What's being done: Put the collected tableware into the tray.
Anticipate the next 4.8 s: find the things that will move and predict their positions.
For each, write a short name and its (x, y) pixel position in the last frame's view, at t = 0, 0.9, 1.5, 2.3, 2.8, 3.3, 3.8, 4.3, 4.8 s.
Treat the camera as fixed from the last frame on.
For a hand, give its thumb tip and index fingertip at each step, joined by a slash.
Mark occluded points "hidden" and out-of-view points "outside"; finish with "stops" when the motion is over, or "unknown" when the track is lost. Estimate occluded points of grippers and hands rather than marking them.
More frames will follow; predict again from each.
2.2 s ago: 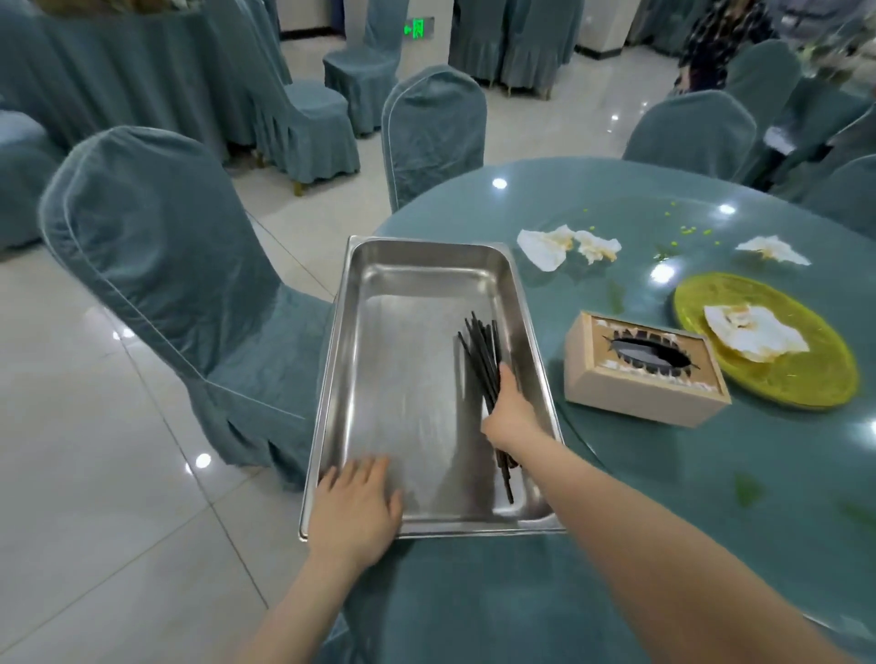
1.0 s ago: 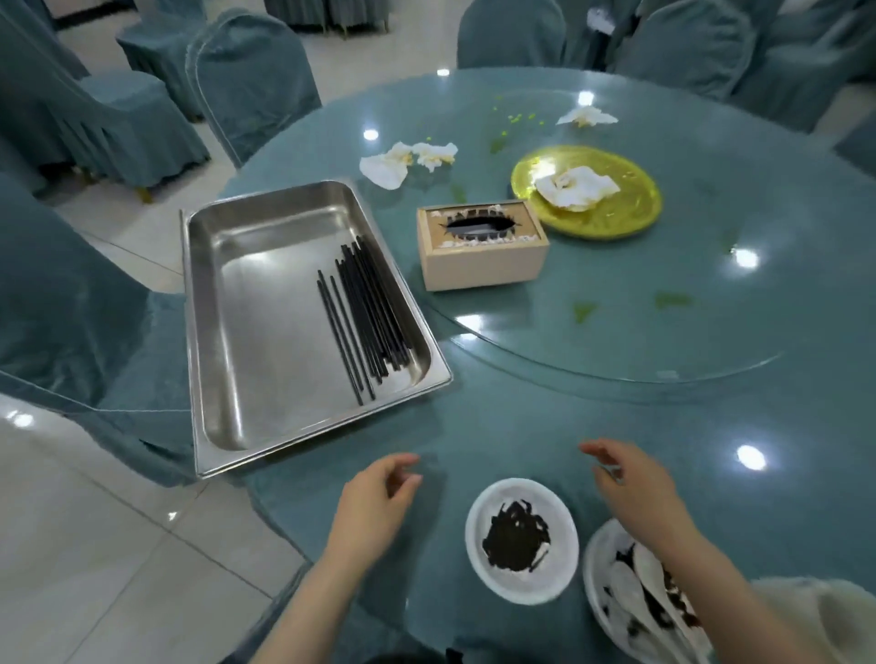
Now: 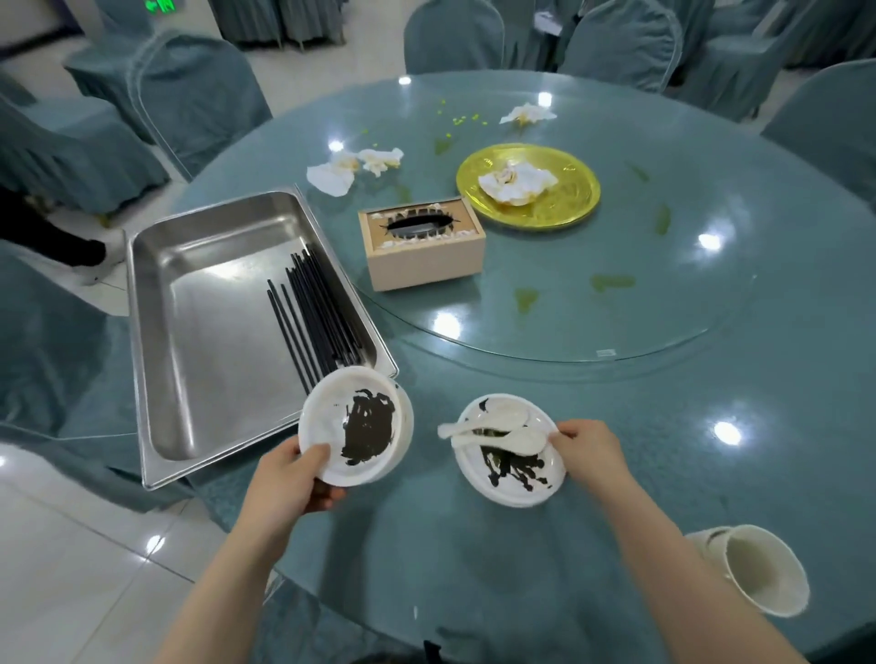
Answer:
white bowl with dark residue: (356, 426) (223, 338) (217, 283) stops
white plate with two spoons: (509, 449) (373, 329) (284, 369) (232, 387) stops
stack of white cups: (756, 567) (756, 567) (756, 567) (756, 567) (756, 567) (730, 543) (654, 440) (554, 353) (301, 320)
left hand: (323, 452)/(337, 452) (210, 353)/(217, 359) (160, 355)/(161, 347) (236, 368)/(252, 352) (418, 376)/(434, 364) (505, 397)/(516, 389) (622, 474)/(626, 394) (553, 401)/(541, 345) (330, 344)/(311, 349)
right hand: (558, 443)/(553, 457) (402, 318)/(402, 318) (302, 338)/(302, 333) (492, 368)/(477, 359) (680, 515)/(693, 479) (712, 540)/(716, 491) (701, 413)/(674, 408) (702, 318)/(638, 325) (495, 305)/(488, 317)

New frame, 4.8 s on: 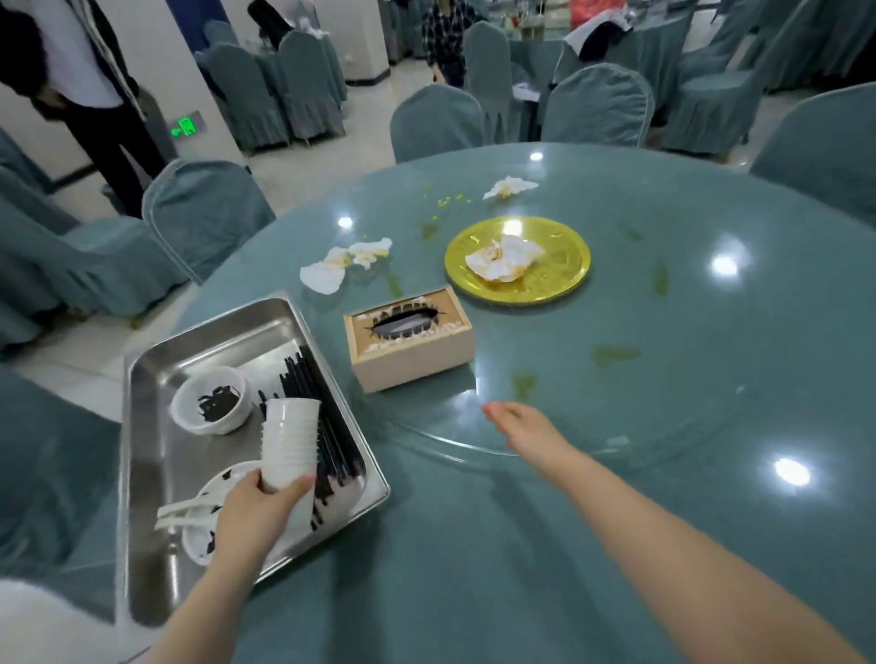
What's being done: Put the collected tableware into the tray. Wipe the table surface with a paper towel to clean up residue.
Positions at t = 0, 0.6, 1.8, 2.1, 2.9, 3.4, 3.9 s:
stack of white cups: (289, 445) (309, 432) stops
long crumpled stained napkin: (342, 264) (342, 264) (342, 264) (342, 264) (600, 364) (568, 293) (562, 238)
small crumpled stained napkin: (509, 188) (509, 188) (509, 188) (509, 188) (509, 188) (394, 321) (390, 306)
wide sauce-stained napkin: (504, 259) (504, 259) (504, 259) (504, 259) (504, 259) (504, 259) (521, 246)
left hand: (314, 475)/(296, 481) (296, 458)/(276, 457) (359, 420)/(361, 397) (376, 413)/(371, 391) (418, 353)/(409, 328) (439, 321)/(418, 300) (424, 307)/(412, 293)
right hand: (487, 408)/(483, 417) (505, 450)/(501, 416) (567, 466)/(570, 424) (548, 434)/(560, 395) (608, 358)/(590, 351) (573, 284)/(565, 278) (539, 244)/(531, 235)

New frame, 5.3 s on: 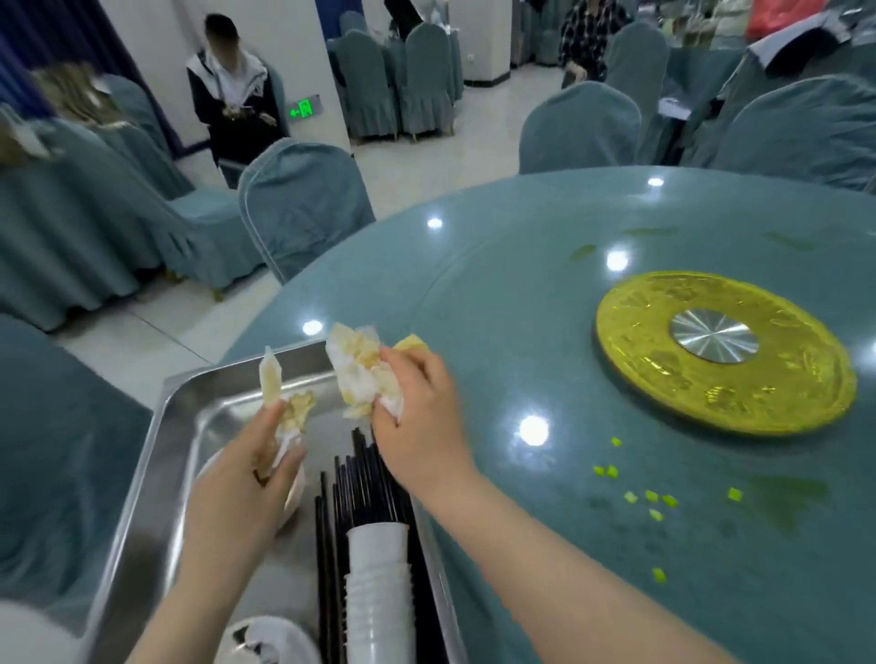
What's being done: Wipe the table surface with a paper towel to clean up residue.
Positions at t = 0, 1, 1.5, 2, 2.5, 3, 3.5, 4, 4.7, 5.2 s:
long crumpled stained napkin: (397, 359) (337, 424) stops
small crumpled stained napkin: (283, 407) (208, 444) stops
wide sauce-stained napkin: (361, 370) (330, 439) stops
green vegetable scraps: (643, 493) (643, 493) (590, 465) (639, 611) (715, 637) (715, 637) (699, 630) (698, 641) (672, 594) outside
left hand: (302, 447)/(288, 395) (428, 486)/(438, 428) (613, 612)/(564, 479) (607, 580)/(566, 491) (741, 640)/(728, 588) outside/(809, 633) outside/(672, 585) outside/(727, 597) (717, 621)/(729, 639) (767, 650)/(747, 615)
right hand: (381, 401)/(379, 347) (657, 506)/(686, 454) (597, 464)/(588, 420) (685, 611)/(646, 577) outside outside (776, 645)/(766, 584) outside/(764, 635) outside outside

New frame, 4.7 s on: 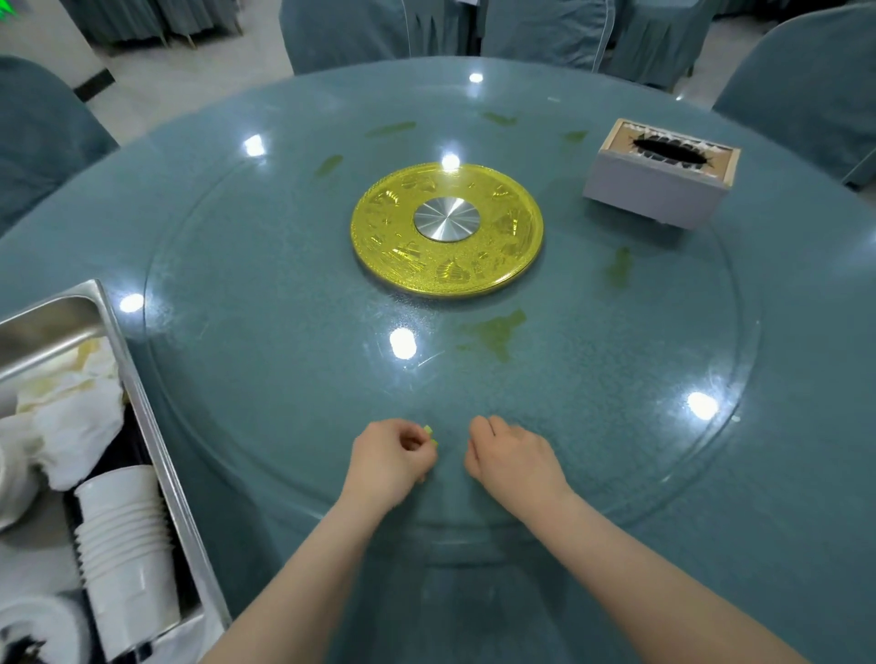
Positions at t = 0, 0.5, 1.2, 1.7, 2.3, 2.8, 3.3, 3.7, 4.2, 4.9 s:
green vegetable scraps: (428, 434) (561, 431) (533, 443) (432, 464) (42, 643) stops
left hand: (426, 439)/(430, 448) (408, 444)/(393, 426) (415, 413)/(407, 432) (141, 558)/(162, 535) outside outside/(37, 591) (96, 610)/(139, 547) (240, 585)/(265, 531) (393, 512)/(355, 444) (334, 505)/(278, 399)
right hand: (477, 465)/(488, 458) (560, 388)/(552, 411) (526, 397)/(521, 430) (415, 432)/(378, 451) (10, 570)/(15, 583) (469, 514)/(457, 496) (650, 551)/(627, 463) (554, 578)/(520, 497) (622, 468)/(604, 433) (617, 357)/(607, 358)

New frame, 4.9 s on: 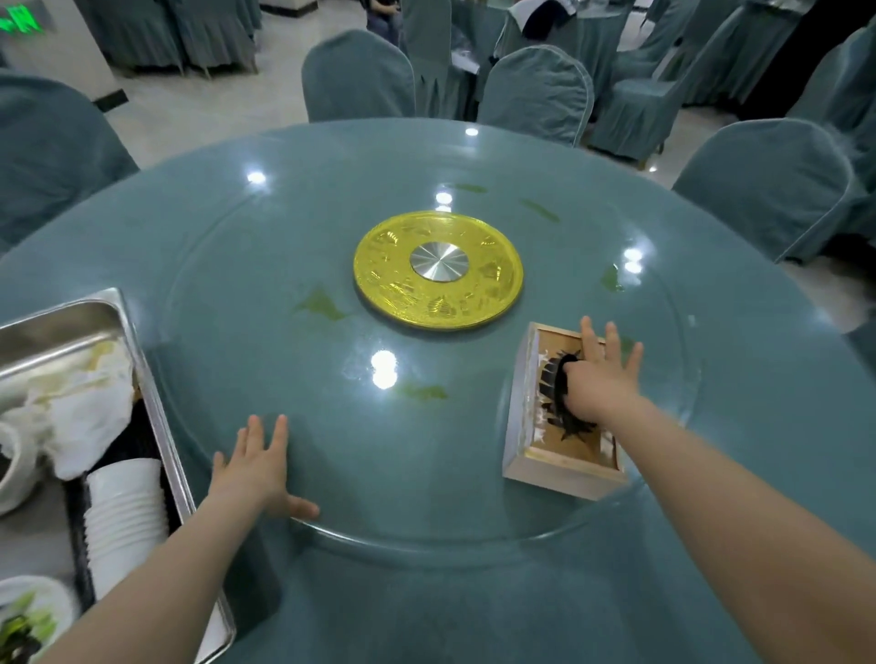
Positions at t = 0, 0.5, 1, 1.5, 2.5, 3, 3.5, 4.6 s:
folded white paper towel: hidden hidden hidden (633, 370) (635, 397) (575, 377) (501, 414) (560, 379)
left hand: (319, 509)/(276, 409) (319, 510)/(276, 411) (317, 509)/(275, 412) (329, 512)/(281, 417) (334, 513)/(286, 418) (332, 513)/(284, 417) (373, 511)/(315, 432) (364, 461)/(302, 387)
right hand: (575, 391)/(567, 392) (574, 377)/(569, 384) (567, 363)/(564, 379) (635, 337)/(641, 352) (575, 385)/(575, 391) (594, 371)/(594, 370) (504, 414)/(493, 399) (574, 408)/(568, 384)

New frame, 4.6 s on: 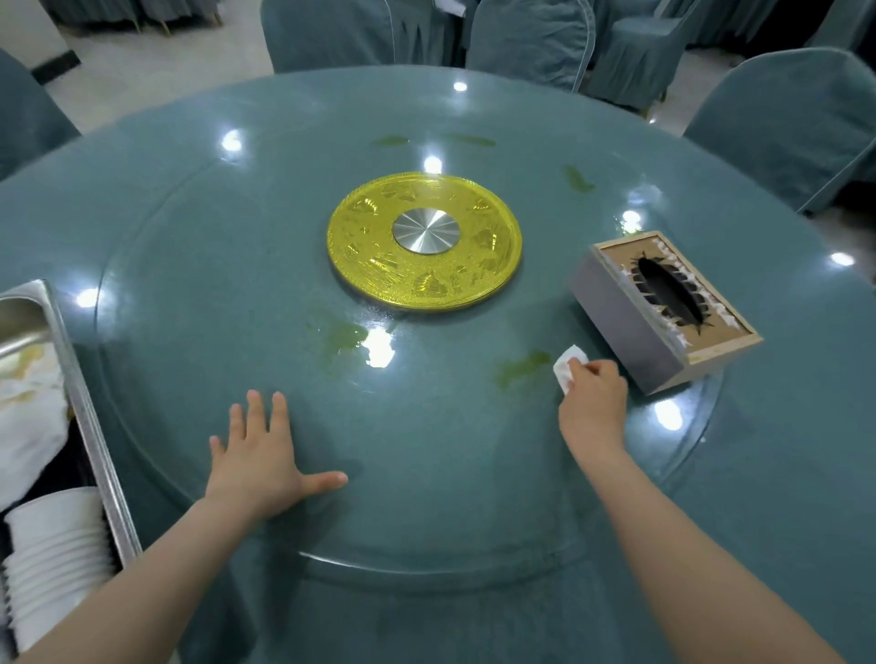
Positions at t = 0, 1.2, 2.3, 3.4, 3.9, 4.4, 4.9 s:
folded white paper towel: (569, 367) (535, 420) (478, 420) (432, 415) (451, 341) (533, 437) (456, 432)
left hand: (347, 473)/(272, 390) (325, 432)/(297, 386) (392, 449)/(328, 369) (406, 449)/(341, 371) (388, 450)/(399, 410) (363, 479)/(356, 424) (363, 498)/(339, 443)
right hand: (586, 399)/(579, 371) (537, 432)/(534, 430) (513, 437)/(478, 419) (470, 422)/(438, 408) (473, 361)/(453, 335) (563, 454)/(537, 429) (483, 450)/(462, 424)

